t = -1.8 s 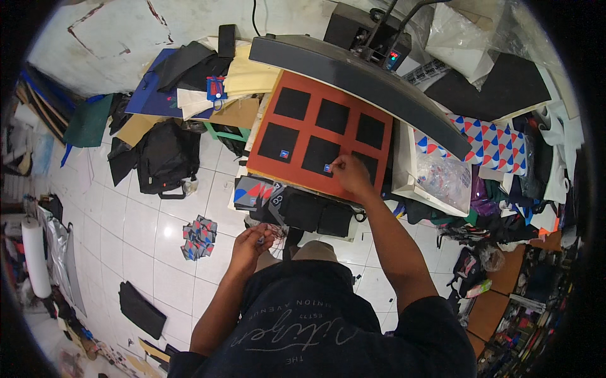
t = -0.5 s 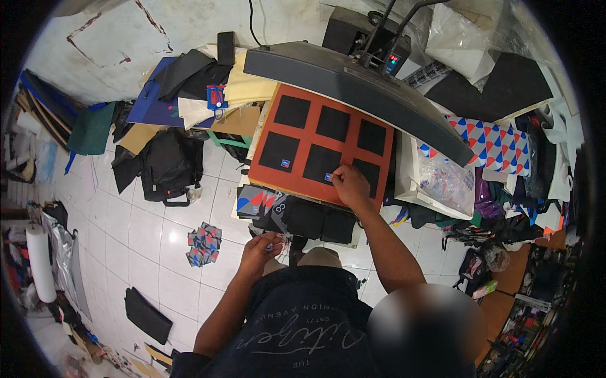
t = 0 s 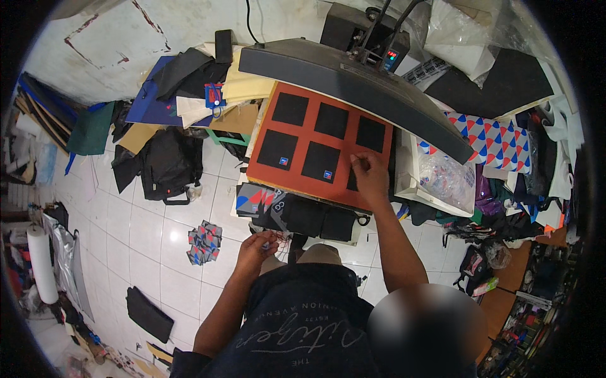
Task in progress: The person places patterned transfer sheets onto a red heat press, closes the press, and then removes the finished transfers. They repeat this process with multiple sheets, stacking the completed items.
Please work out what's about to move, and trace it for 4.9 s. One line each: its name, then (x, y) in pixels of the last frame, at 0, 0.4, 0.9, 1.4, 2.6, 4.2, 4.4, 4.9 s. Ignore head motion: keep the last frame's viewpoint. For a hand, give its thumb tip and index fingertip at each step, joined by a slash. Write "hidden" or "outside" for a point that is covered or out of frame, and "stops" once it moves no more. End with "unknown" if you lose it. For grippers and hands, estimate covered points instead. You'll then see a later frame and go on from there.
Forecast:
small blue logo transfer: hidden hidden (318, 223) (326, 218) (325, 220) (368, 185) stops
bunch of small logo transfers: (266, 246) (286, 229) (309, 226) (317, 225) (314, 226) (289, 235) (290, 234) hidden
left hand: (267, 234)/(272, 235) (284, 230)/(287, 223) (312, 225)/(313, 218) (314, 217)/(319, 215) (317, 217)/(319, 219) (293, 225)/(296, 226) stops
right hand: (349, 161)/(353, 161) (334, 206)/(338, 203) (323, 226)/(323, 220) (332, 218)/(330, 218) (332, 220)/(331, 216) (371, 186)/(373, 185) stops

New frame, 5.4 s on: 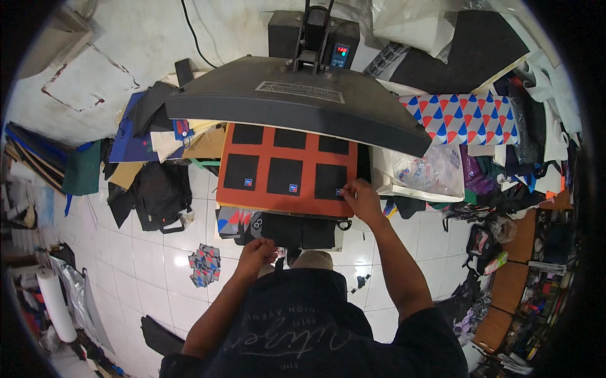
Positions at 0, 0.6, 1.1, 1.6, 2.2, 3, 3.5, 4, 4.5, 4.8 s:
small blue logo transfer: hidden hidden hidden (277, 229) (265, 224) (257, 151) (266, 137) stops
bunch of small logo transfers: hidden hidden hidden (273, 237) (264, 236) (228, 240) hidden hidden hidden hidden
left hand: (269, 243)/(273, 243) (268, 244)/(271, 240) (277, 236)/(280, 232) (272, 231)/(274, 225) (262, 229)/(265, 223) (230, 235)/(233, 229) (205, 240)/(210, 236) (208, 242)/(213, 239) stops
right hand: (344, 191)/(348, 189) (344, 200)/(347, 198) (288, 241)/(289, 231) (284, 235)/(282, 226) (271, 225)/(272, 228) (258, 148)/(261, 150) (267, 135)/(273, 135) stops

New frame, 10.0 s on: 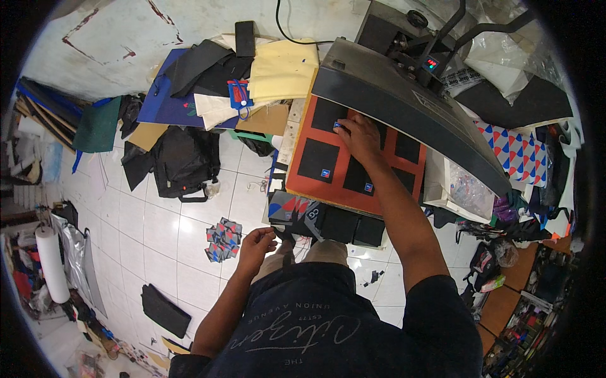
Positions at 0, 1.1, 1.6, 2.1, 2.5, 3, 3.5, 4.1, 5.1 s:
small blue logo transfer: hidden hidden (347, 231) (350, 228) (348, 226) (346, 223) (378, 141) (371, 138) (371, 138)
bunch of small logo transfers: hidden (326, 233) (339, 238) (342, 234) (341, 236) (342, 238) (325, 247) (315, 248) (317, 248)
left hand: (272, 234)/(273, 232) (325, 228)/(326, 224) (342, 230)/(343, 223) (342, 226)/(343, 224) (343, 229)/(342, 224) (344, 230)/(343, 227) (323, 238)/(323, 234) (311, 240)/(313, 238) (313, 240)/(314, 239)
right hand: (337, 130)/(342, 121) (339, 233)/(339, 226) (358, 234)/(355, 227) (360, 233)/(360, 227) (354, 234)/(353, 229) (354, 228)/(352, 226) (383, 141)/(384, 142) (377, 137)/(379, 136) (378, 137)/(381, 137)

